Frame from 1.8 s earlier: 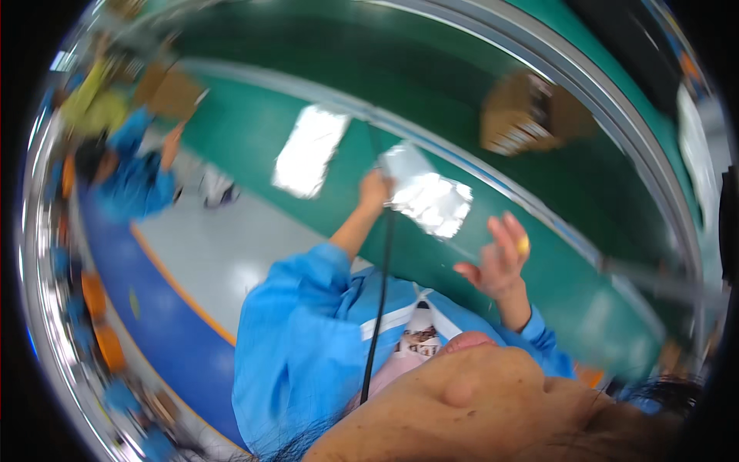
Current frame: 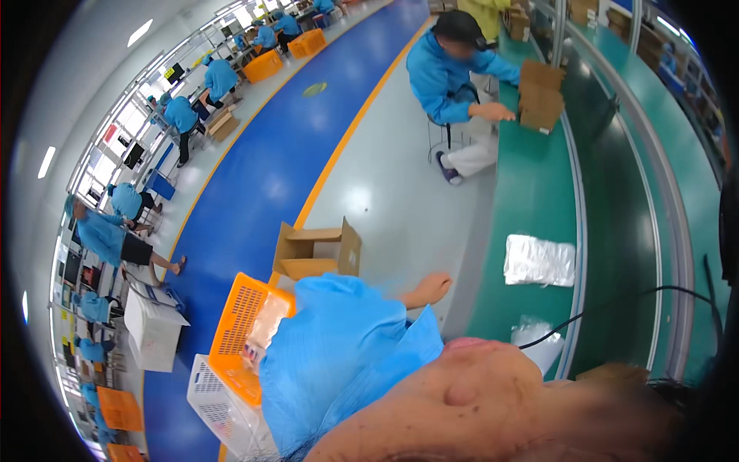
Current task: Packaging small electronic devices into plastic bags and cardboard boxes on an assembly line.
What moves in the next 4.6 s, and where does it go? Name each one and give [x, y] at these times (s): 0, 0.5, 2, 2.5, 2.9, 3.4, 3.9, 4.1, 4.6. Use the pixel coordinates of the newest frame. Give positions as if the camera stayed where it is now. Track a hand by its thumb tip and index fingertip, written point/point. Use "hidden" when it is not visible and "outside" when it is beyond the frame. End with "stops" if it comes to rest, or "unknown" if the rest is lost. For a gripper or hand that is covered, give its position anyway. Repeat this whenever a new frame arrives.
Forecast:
loose pile of clear plastic bags: [537, 343] [529, 346] [517, 368] [527, 379] [527, 379] [525, 366] [520, 363] [518, 363] [525, 366]
left hand: [453, 281]/[453, 280] [485, 300]/[485, 301] [512, 334]/[513, 333] [573, 359]/[591, 326] [575, 340]/[572, 348] [535, 331]/[537, 324] [530, 342]/[534, 323] [527, 337]/[535, 323] [533, 350]/[534, 345]
right hand: [577, 402]/[604, 399] [542, 356]/[561, 353] [591, 325]/[590, 327] [591, 340]/[598, 341] [567, 373]/[569, 366] [533, 368]/[533, 370] [500, 375]/[524, 387] [511, 376]/[538, 390] [524, 381]/[530, 386]

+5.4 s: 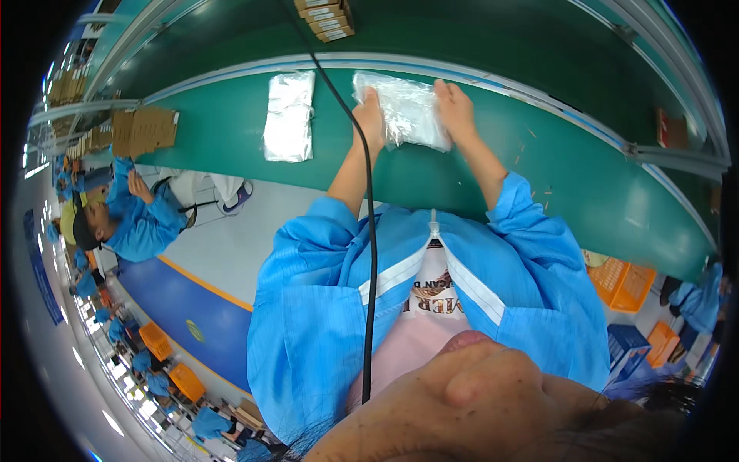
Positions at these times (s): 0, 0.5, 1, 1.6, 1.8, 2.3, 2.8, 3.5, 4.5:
loose pile of clear plastic bags: [404, 111] [411, 114] [391, 115] [381, 117] stops
flat batch of clear plastic bags: [289, 117] [289, 117] [289, 117] [287, 110] [287, 115] [286, 116] [284, 106] [269, 121] [479, 164]
left hand: [372, 88]/[387, 94] [372, 102]/[364, 102] [345, 104]/[312, 96] [282, 131]/[272, 125] [298, 120]/[284, 108] [304, 122]/[285, 109] [295, 125]/[281, 125] [257, 116]/[261, 112] [464, 155]/[483, 159]
right hand: [433, 83]/[437, 93] [395, 138]/[397, 111] [407, 121]/[406, 97] [312, 94]/[307, 93] [290, 80]/[285, 78] [286, 91]/[286, 82] [279, 77]/[273, 75] [264, 86]/[253, 69] [540, 158]/[532, 159]

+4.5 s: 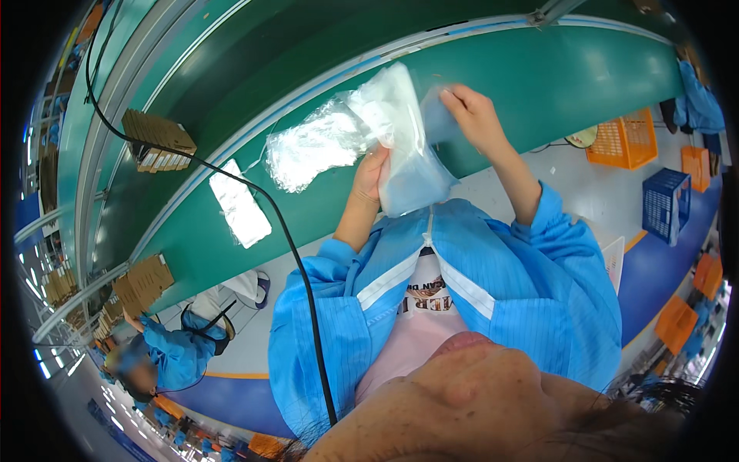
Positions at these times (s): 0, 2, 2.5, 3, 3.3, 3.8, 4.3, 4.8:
flat batch of clear plastic bags: [402, 139] [544, 201] [509, 213] [514, 220] [548, 166] [490, 170] [439, 176] [383, 144]
left hand: [382, 141]/[405, 131] [418, 90]/[405, 69] [468, 195]/[471, 188] [445, 189]/[449, 187] [525, 179]/[525, 130] [479, 175]/[484, 157] [429, 159]/[432, 146] [386, 125]/[402, 120]
right hand: [444, 95]/[440, 100] [573, 185]/[573, 184] [530, 188]/[534, 185] [516, 200]/[520, 193] [535, 175]/[538, 175] [499, 162]/[506, 149] [472, 127]/[448, 123] [390, 110]/[403, 107]

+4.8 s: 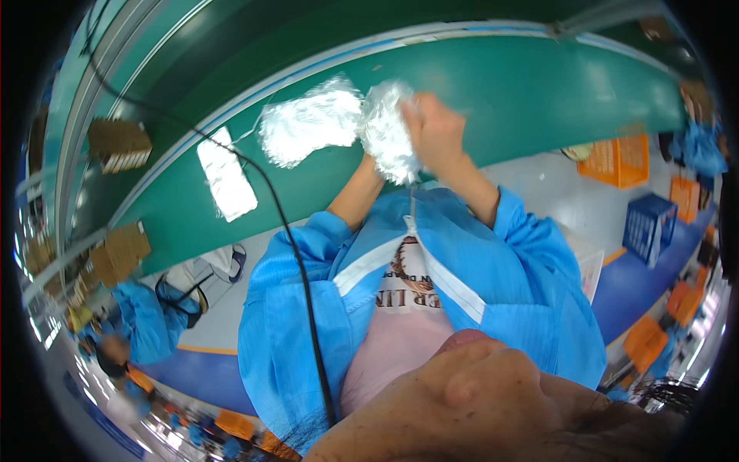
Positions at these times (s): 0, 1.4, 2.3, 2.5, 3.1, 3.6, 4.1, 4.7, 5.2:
single clear plastic bag: hidden hidden [362, 110] [360, 110] [375, 102] [384, 95] [390, 92] [409, 90] [462, 95]
red phone with black screen: hidden outside outside outside [488, 63] [472, 63] [482, 79] [460, 113] [460, 96]
small brown cardboard box with flap lid: hidden outside outside outside [547, 55] [553, 57] stops
left hand: [395, 111]/[412, 109] [363, 137]/[353, 108] [411, 119]/[406, 107] [411, 118]/[407, 106] [414, 103]/[404, 96] [436, 110]/[435, 104] [425, 107]/[425, 106] [449, 108]/[449, 102] [498, 132]/[498, 124]
right hand: [405, 99]/[418, 96] [378, 111]/[380, 84] outside [517, 24]/[509, 8] [556, 77]/[556, 80] [472, 69]/[468, 35] [510, 70]/[498, 72] [472, 117]/[475, 126] [484, 100]/[469, 107]

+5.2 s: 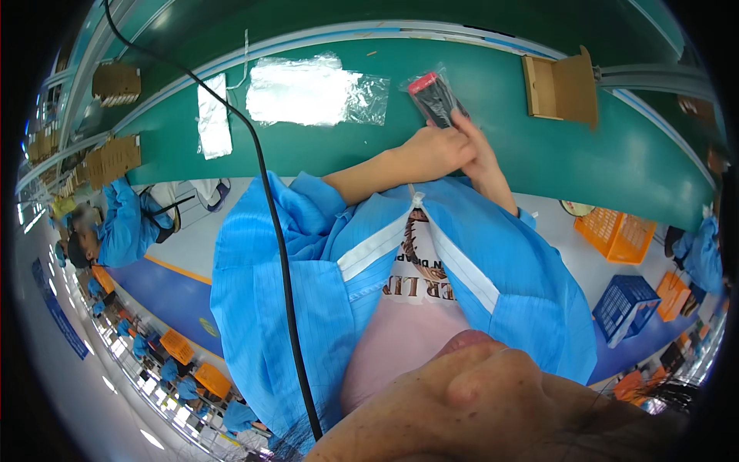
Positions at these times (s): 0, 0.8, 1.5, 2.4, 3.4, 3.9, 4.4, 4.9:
single clear plastic bag: [436, 102] [479, 25] [472, 79] [583, 116] hidden hidden hidden hidden
red phone with black screen: [436, 102] [470, 25] [472, 78] [583, 115] hidden hidden hidden hidden
small brown cardboard box with flap lid: [560, 88] [549, 82] [491, 75] [605, 121] hidden hidden hidden hidden
left hand: [459, 151]/[463, 143] [461, 38]/[460, 21] [468, 73]/[456, 64] [429, 99]/[430, 87] [407, 121]/[402, 101] [393, 104]/[387, 103] [386, 107]/[379, 105] [381, 109]/[377, 107]
right hand: [463, 114]/[446, 116] [556, 105]/[557, 107] [498, 98]/[501, 90] [606, 142]/[612, 142] [485, 115]/[483, 101] [481, 107]/[480, 93] stops

